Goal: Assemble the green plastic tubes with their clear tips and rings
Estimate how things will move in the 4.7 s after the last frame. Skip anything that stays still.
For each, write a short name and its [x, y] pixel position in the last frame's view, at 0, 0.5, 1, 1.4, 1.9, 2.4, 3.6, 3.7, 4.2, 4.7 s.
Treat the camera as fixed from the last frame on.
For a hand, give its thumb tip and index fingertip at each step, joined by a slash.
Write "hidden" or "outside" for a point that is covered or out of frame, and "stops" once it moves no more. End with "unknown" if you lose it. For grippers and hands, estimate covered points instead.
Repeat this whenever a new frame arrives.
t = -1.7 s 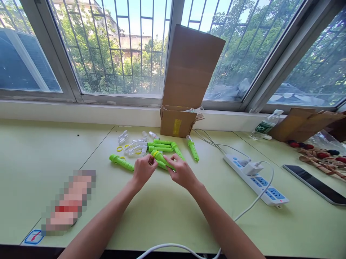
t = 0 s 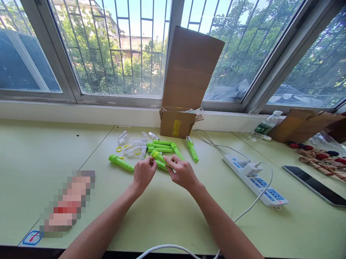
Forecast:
yellow ring: [155, 155] [157, 152] [157, 154] [157, 155] [154, 158] [161, 151] [158, 159] stops
left hand: [154, 161]/[155, 163] [154, 163]/[154, 164] [155, 160]/[155, 159] [156, 160]/[155, 160] [152, 163]/[153, 165] [156, 163]/[157, 162] [158, 165]/[159, 154] [157, 165]/[159, 154] [159, 161]/[160, 157] [159, 162]/[160, 159]
right hand: [168, 167]/[163, 157] [169, 165]/[165, 155] [172, 164]/[168, 154] [173, 165]/[167, 155] [173, 167]/[163, 158] [175, 163]/[169, 152] [167, 168]/[165, 160] [168, 168]/[165, 160] [167, 169]/[164, 161] [167, 168]/[165, 163]

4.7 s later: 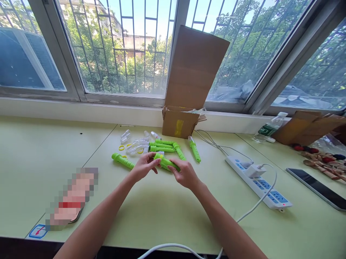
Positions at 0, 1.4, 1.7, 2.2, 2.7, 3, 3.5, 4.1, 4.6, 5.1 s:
small white light insert: hidden hidden hidden hidden hidden [145, 152] [150, 149] [153, 154] stops
left hand: [162, 161]/[163, 158] [150, 153]/[151, 152] [142, 152]/[143, 149] [143, 154]/[144, 151] [144, 160]/[148, 158] [143, 157]/[147, 157] [145, 151]/[147, 146] [148, 152]/[150, 151] [153, 152]/[151, 150] [154, 153]/[151, 151]

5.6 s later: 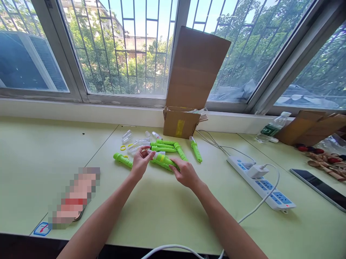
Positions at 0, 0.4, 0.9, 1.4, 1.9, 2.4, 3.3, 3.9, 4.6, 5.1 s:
yellow ring: [162, 158] [163, 159] [164, 159] [167, 156] [168, 156] [168, 154] [165, 159] [158, 156] stops
small white light insert: [154, 156] [155, 156] [156, 156] [160, 152] [161, 151] [162, 150] [157, 156] [151, 154] stops
clear plastic tip: hidden hidden hidden hidden [138, 148] [143, 145] [150, 153] [146, 153] stops
left hand: [155, 153]/[150, 148] [155, 154]/[151, 148] [156, 154]/[151, 148] [148, 150]/[148, 148] [139, 155]/[138, 150] [144, 148]/[142, 144] [155, 153]/[154, 153] [150, 150]/[149, 150] stops
right hand: [171, 167]/[168, 161] [171, 167]/[172, 163] [172, 167]/[171, 161] [173, 166]/[172, 162] [174, 165]/[173, 162] [175, 164]/[174, 160] [172, 165]/[170, 159] [172, 163]/[174, 155] [178, 156]/[178, 150] [176, 158]/[177, 151]

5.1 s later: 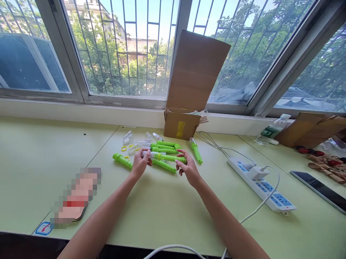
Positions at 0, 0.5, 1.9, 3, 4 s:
left hand: [151, 152]/[150, 153] [150, 150]/[149, 153] [150, 150]/[149, 156] [146, 153]/[142, 158] [151, 151]/[148, 159]
right hand: [177, 159]/[178, 152] [176, 159]/[175, 155] [174, 163]/[172, 159] [173, 165]/[168, 160] [176, 164]/[171, 157]

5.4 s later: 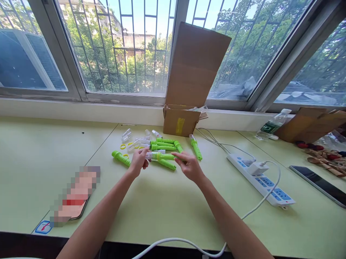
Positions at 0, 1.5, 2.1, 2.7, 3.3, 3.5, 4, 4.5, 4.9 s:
green plastic tube: [167, 157] [162, 158] [165, 163] [171, 158] [194, 147] [192, 149] [190, 152] stops
yellow ring: [157, 156] [155, 156] [155, 160] [158, 154] [189, 142] [189, 145] [187, 147] stops
small white light insert: [150, 155] [148, 156] [149, 159] [151, 152] [186, 137] [185, 141] stops
clear plastic tip: [148, 155] [146, 155] [147, 158] [148, 151] [184, 136] [184, 140] [184, 142] [188, 141] [187, 141]
left hand: [151, 150]/[151, 156] [146, 146]/[147, 156] [143, 150]/[138, 161] [147, 150]/[143, 143] [156, 157]/[156, 153] stops
right hand: [175, 160]/[171, 156] [174, 163]/[169, 157] [172, 163]/[167, 161] [174, 163]/[170, 157] [197, 151]/[198, 150] [197, 152]/[198, 149] [191, 158]/[194, 156] [193, 158]/[198, 161] [192, 159]/[197, 164]

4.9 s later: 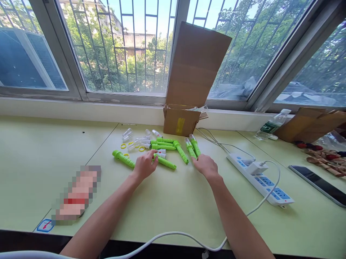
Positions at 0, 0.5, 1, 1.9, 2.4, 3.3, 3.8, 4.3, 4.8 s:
clear plastic tip: [187, 140] [180, 139] stops
green plastic tube: [181, 152] [181, 152] [181, 152] [181, 150] [180, 151] [171, 157] [169, 159] [172, 159] [172, 158]
yellow ring: [142, 149] [142, 149] hidden hidden hidden [154, 150] [156, 152] [159, 153] [160, 154]
left hand: [157, 158]/[157, 154] [155, 157]/[155, 154] [144, 156]/[148, 150] [144, 159]/[146, 152] [142, 157]/[146, 152] [154, 153]/[155, 146] [156, 154]/[156, 147] [161, 155]/[158, 150] [163, 158]/[159, 154]
right hand: [193, 158]/[197, 164] [191, 156]/[193, 160] [184, 159]/[185, 153] [186, 158]/[189, 156] [185, 158]/[187, 156] [177, 163]/[177, 160] [175, 166]/[175, 161] [177, 164]/[173, 158] [177, 163]/[173, 158]

